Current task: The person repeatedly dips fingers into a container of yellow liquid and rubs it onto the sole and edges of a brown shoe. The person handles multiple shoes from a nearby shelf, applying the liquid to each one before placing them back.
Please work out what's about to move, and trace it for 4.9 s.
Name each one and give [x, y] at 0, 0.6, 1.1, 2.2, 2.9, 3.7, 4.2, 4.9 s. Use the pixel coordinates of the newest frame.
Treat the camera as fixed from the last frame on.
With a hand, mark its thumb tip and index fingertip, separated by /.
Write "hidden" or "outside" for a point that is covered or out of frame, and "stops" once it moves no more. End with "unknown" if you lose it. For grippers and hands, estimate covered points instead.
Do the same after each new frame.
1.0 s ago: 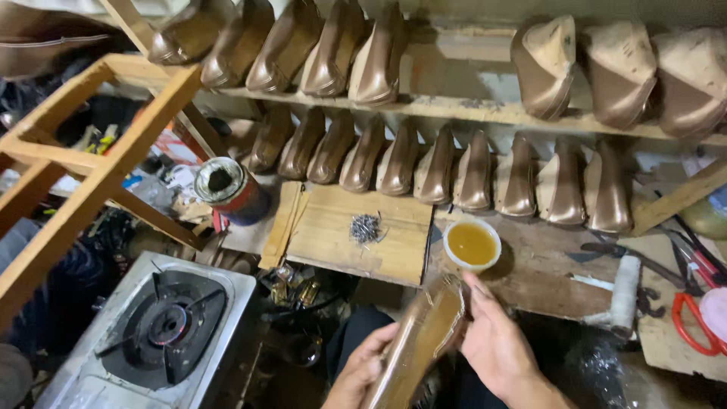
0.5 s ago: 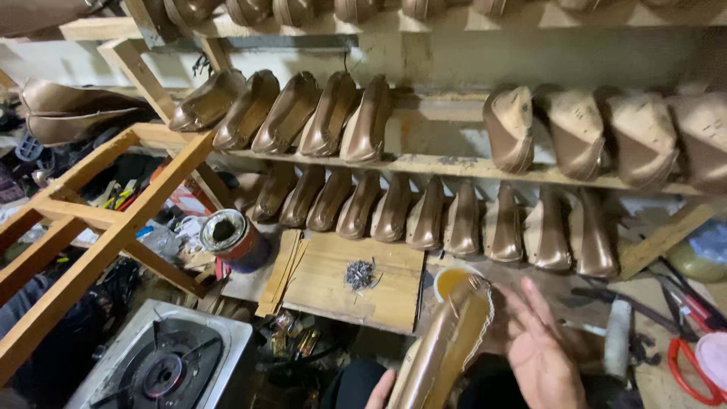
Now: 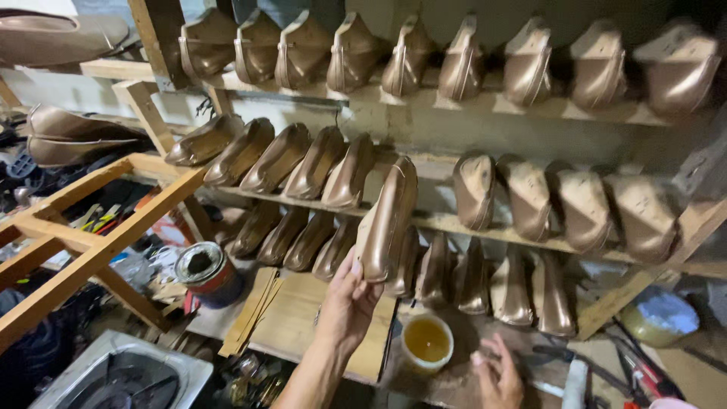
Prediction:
bronze shoe on a last: [386, 218] [393, 182] [395, 177] [387, 192] stops
bronze shoe on a last: [475, 191] [475, 191] [475, 191] [477, 185] outside outside outside outside
left hand: [356, 265]/[363, 246] [373, 208]/[379, 218] [369, 201]/[372, 214] [487, 187]/[469, 175] outside/[377, 390] outside outside outside
right hand: [476, 352]/[498, 327] [465, 344]/[474, 325] [462, 350]/[468, 335] [468, 358]/[472, 345] [463, 372]/[477, 346] outside outside [412, 374]/[426, 345]

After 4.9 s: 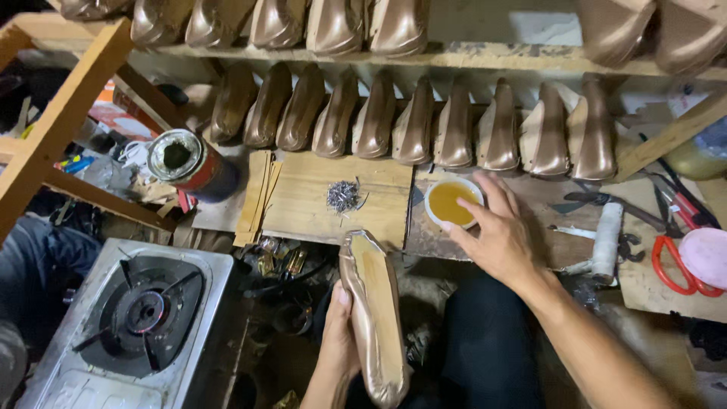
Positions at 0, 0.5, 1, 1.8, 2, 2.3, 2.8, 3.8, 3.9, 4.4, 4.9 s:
bronze shoe on a last: [374, 318] [395, 330] [404, 338] [405, 339] [404, 337] [394, 328] [391, 328] [397, 336] [394, 333] [370, 317] [391, 317]
left hand: [342, 290]/[362, 272] [369, 321]/[384, 279] [388, 341]/[400, 288] [393, 340]/[399, 291] [393, 337]/[398, 287] [366, 301]/[383, 277] [370, 315]/[375, 275] [380, 311]/[392, 276] [371, 304]/[388, 279] [339, 304]/[361, 281] [368, 313]/[375, 273]
right hand: [446, 229]/[458, 200] [449, 268]/[444, 264] [425, 315]/[407, 290] [424, 312]/[410, 294] [425, 319]/[408, 300] [431, 270]/[426, 247] [450, 247]/[454, 252] [411, 328]/[396, 315] [415, 341]/[402, 326] [456, 227]/[461, 213] [408, 340]/[387, 316]

